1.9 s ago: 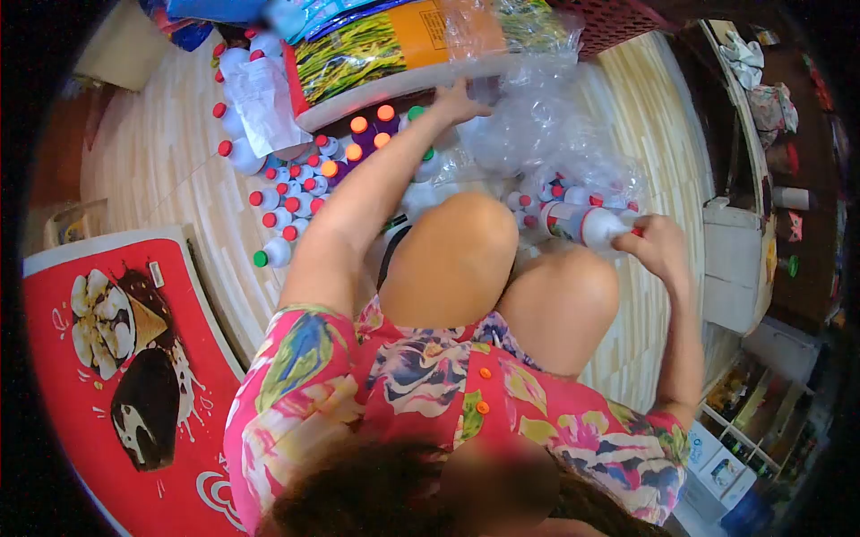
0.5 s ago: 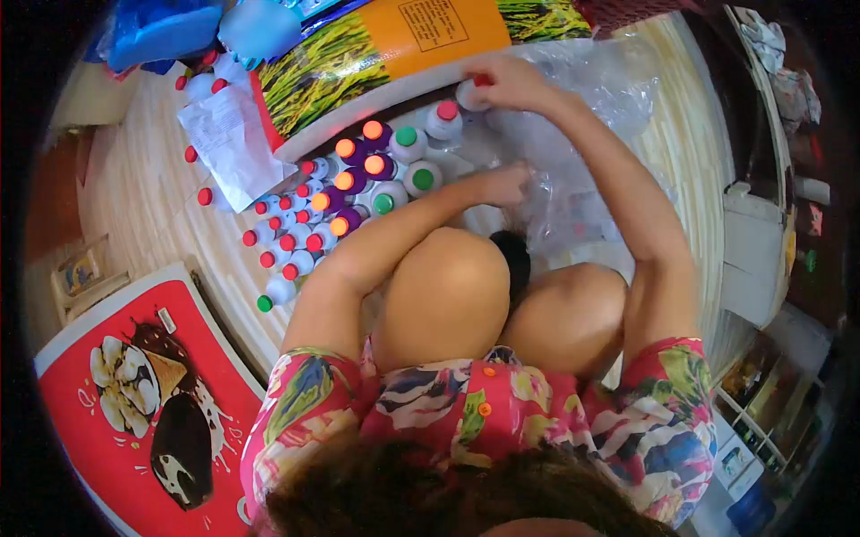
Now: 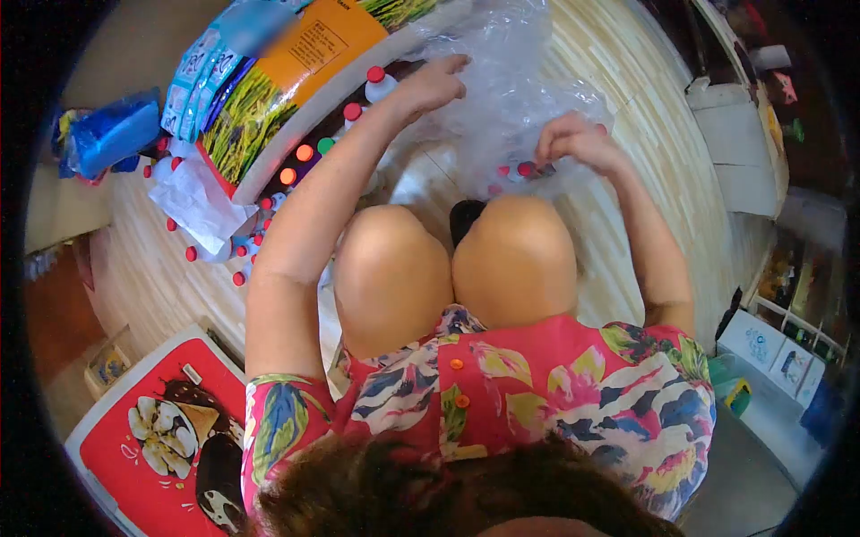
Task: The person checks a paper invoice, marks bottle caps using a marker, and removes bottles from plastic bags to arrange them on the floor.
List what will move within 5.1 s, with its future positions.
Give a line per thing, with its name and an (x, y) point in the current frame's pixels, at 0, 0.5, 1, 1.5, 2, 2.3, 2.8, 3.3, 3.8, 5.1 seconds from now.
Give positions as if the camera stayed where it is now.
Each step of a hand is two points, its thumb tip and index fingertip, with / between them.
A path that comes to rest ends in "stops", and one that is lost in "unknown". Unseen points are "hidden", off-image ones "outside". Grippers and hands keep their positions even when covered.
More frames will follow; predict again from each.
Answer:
large white red-capped bottle: hidden hidden hidden (566, 122) (410, 174) (407, 173) (385, 138) stops
large white red-capped bottle: hidden hidden hidden hidden (413, 135) (390, 143) (405, 106) stops
empty clear plastic bag: (490, 54) (490, 54) (490, 54) (490, 54) (490, 54) (490, 54) (455, 35) (550, 23) (551, 35) (551, 35)
clear plastic bottle bag: (537, 134) (553, 135) (539, 131) (515, 138) (537, 120) (537, 113) (534, 117) (547, 120) (540, 127) (543, 117)
left hand: (464, 90)/(467, 58) (517, 114)/(514, 82) (490, 151)/(498, 116) (509, 183)/(511, 155) (555, 205)/(558, 183) (551, 192)/(550, 173) (509, 181)/(519, 160) (507, 142)/(513, 121) (504, 79)/(502, 37) (531, 91)/(560, 54)
right hand: (555, 156)/(546, 156) (533, 136)/(546, 130) (543, 143)/(556, 155) (638, 113)/(658, 127) (426, 169)/(434, 151) (412, 168)/(407, 155) (434, 89)/(398, 66) outside (535, 118)/(530, 113) (565, 155)/(576, 147)

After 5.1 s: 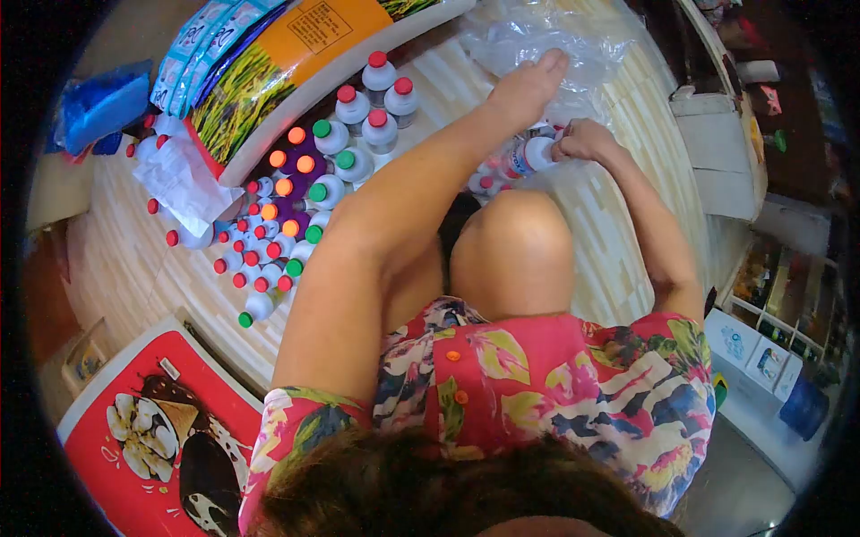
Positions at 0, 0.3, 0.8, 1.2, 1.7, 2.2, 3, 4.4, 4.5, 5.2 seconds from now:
large white red-capped bottle: (531, 156) (541, 140) (446, 35) (411, 63) (452, 62) stops
clear plastic bottle bag: (544, 118) (526, 111) (543, 133) (496, 129) (529, 134) (542, 135) (529, 136) stops
white paper slip: hidden hidden hidden hidden hidden (520, 121) (557, 94) (326, 74) (309, 77) (185, 179)
left hand: (533, 93)/(564, 60) (518, 85)/(530, 57) (517, 150)/(523, 115) (509, 157)/(530, 133) (504, 141)/(509, 119) (509, 71)/(513, 50) (500, 115)/(504, 100) unknown
right hand: (560, 157)/(570, 150) (595, 148)/(609, 138) (504, 13)/(525, 6) (421, 57)/(438, 46) (467, 37)/(472, 33) (549, 126)/(549, 116) (597, 87)/(584, 70) unknown

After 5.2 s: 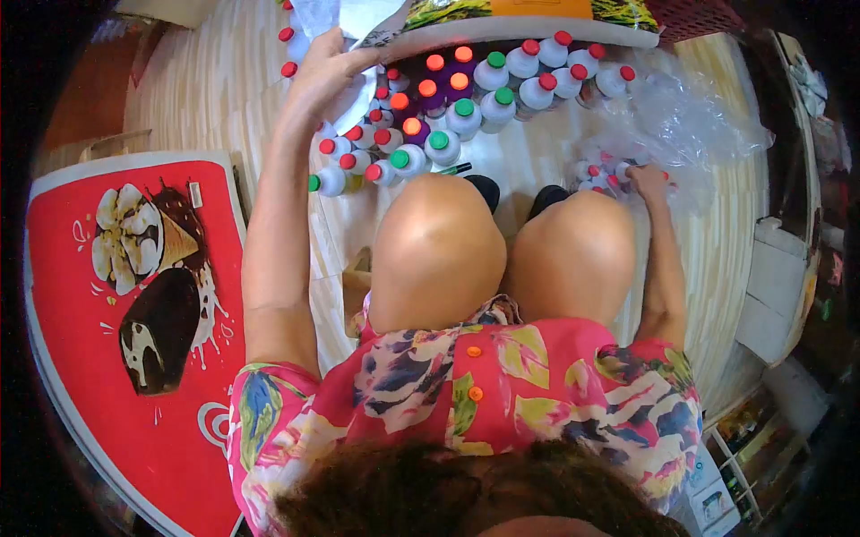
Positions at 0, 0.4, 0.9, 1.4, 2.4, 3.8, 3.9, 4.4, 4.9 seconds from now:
white paper slip: (352, 24) (375, 26) (442, 64) hidden hidden (546, 212) (541, 207) (562, 197) (553, 196)
small white red-capped bottle: hidden (566, 142) (501, 146) stops
small white red-capped bottle: hidden hidden hidden hidden (593, 176) (547, 140) stops
small white red-capped bottle: hidden hidden hidden hidden (600, 162) (552, 123) stops
left hand: (380, 50)/(370, 41) (361, 42)/(372, 48) (429, 69)/(430, 49) (609, 172)/(635, 151) (578, 169)/(581, 156) (559, 224)/(581, 212) (557, 216)/(573, 204) (586, 193)/(578, 184) (580, 194)/(577, 186)
right hand: (628, 172)/(638, 175) (587, 151)/(594, 153) (531, 142)/(529, 133) (603, 185)/(607, 161) (603, 185)/(600, 172) (557, 141)/(554, 129) (569, 138)/(568, 125) (589, 210)/(590, 192) (599, 219)/(591, 201)

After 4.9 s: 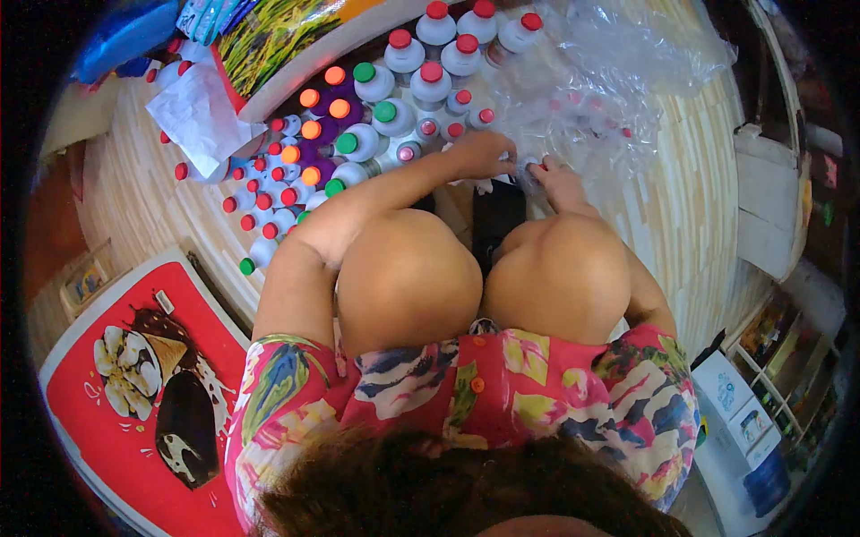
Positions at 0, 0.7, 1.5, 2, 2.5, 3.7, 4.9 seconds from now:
clear plastic bottle bag: (575, 128) (569, 148) (577, 127) (578, 120) (576, 115) (578, 161) (590, 129)
white paper slip: (484, 183) (479, 203) (493, 180) (496, 187) (495, 176) (508, 209) (489, 203)
small white red-capped bottle: (527, 175) (503, 74) (507, 66) stops
small white red-capped bottle: hidden (521, 104) (493, 105) stops
small white red-capped bottle: hidden hidden hidden hidden hidden (589, 115) (482, 106)
left hand: (512, 171)/(508, 161) (504, 211)/(513, 196) (530, 175)/(537, 156) (531, 188)/(547, 164) (530, 169)/(536, 142) (552, 225)/(573, 202) (533, 205)/(545, 183)
right hand: (546, 186)/(531, 169) (527, 79)/(518, 63) (583, 152)/(575, 147) (568, 115)/(562, 106) (549, 140)/(548, 135) (616, 139)/(625, 130) (482, 107)/(493, 99)

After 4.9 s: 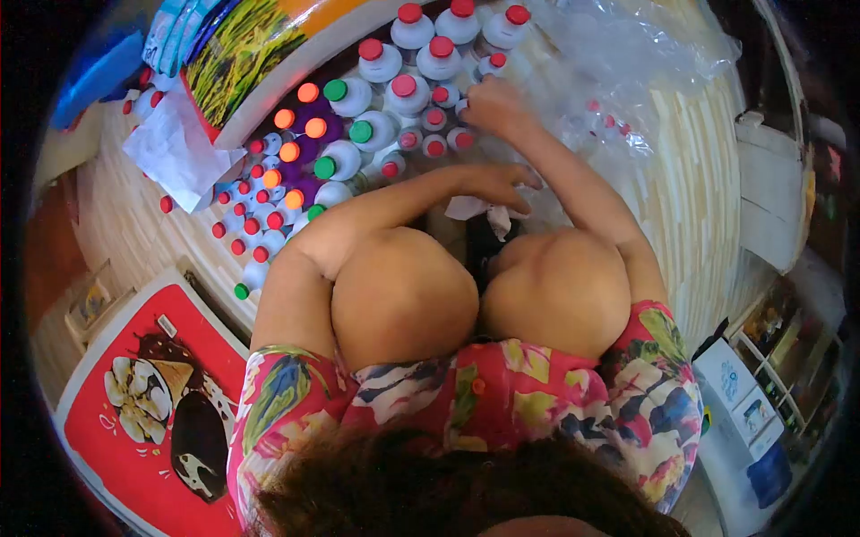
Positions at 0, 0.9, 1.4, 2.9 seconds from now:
clear plastic bottle bag: (585, 128) (585, 128) (562, 145) (588, 138)
white paper slip: (480, 212) (499, 193) (494, 201) (498, 208)
small white red-capped bottle: hidden hidden (602, 129) (516, 70)
small white red-capped bottle: hidden hidden (607, 165) (513, 110)
left hand: (526, 214)/(539, 187) (537, 176)/(548, 126) (536, 190)/(549, 156) (543, 197)/(562, 166)
right hand: (467, 110)/(479, 100) (585, 119)/(584, 106) (624, 141)/(623, 117) (614, 136)/(615, 135)

